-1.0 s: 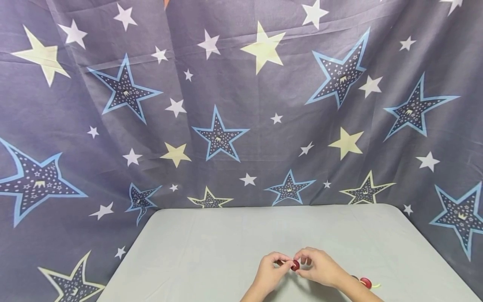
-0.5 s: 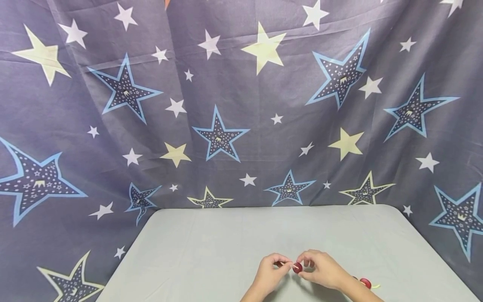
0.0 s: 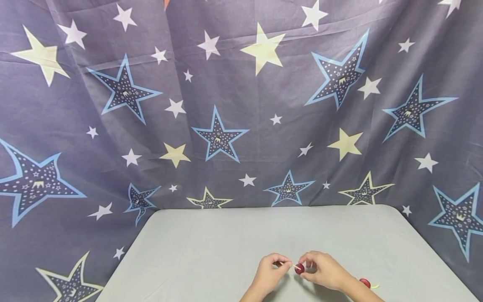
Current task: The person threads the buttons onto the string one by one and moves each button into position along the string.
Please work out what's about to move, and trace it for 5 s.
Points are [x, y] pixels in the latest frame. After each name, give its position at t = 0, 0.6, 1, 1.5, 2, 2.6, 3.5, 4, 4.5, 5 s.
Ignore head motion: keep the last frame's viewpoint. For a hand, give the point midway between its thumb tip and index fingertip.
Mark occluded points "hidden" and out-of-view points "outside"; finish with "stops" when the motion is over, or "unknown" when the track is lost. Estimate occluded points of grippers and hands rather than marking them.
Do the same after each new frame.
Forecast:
dark red button: [300, 268] [302, 270] [303, 271] [306, 271] [311, 273] [314, 274] [311, 276] [310, 276] [308, 275] [292, 265]
yellow string with threaded buttons: [295, 266] [297, 266] [297, 267] [298, 268] [301, 269] [303, 270] [325, 278] [326, 278] [325, 277] [312, 267]
left hand: [287, 262] [286, 261] [286, 262] [285, 261] [284, 262] [283, 261] [282, 261] [280, 263] [273, 263] [258, 253]
right hand: [294, 269] [296, 270] [297, 271] [300, 272] [305, 274] [308, 274] [321, 270] [363, 278] unknown

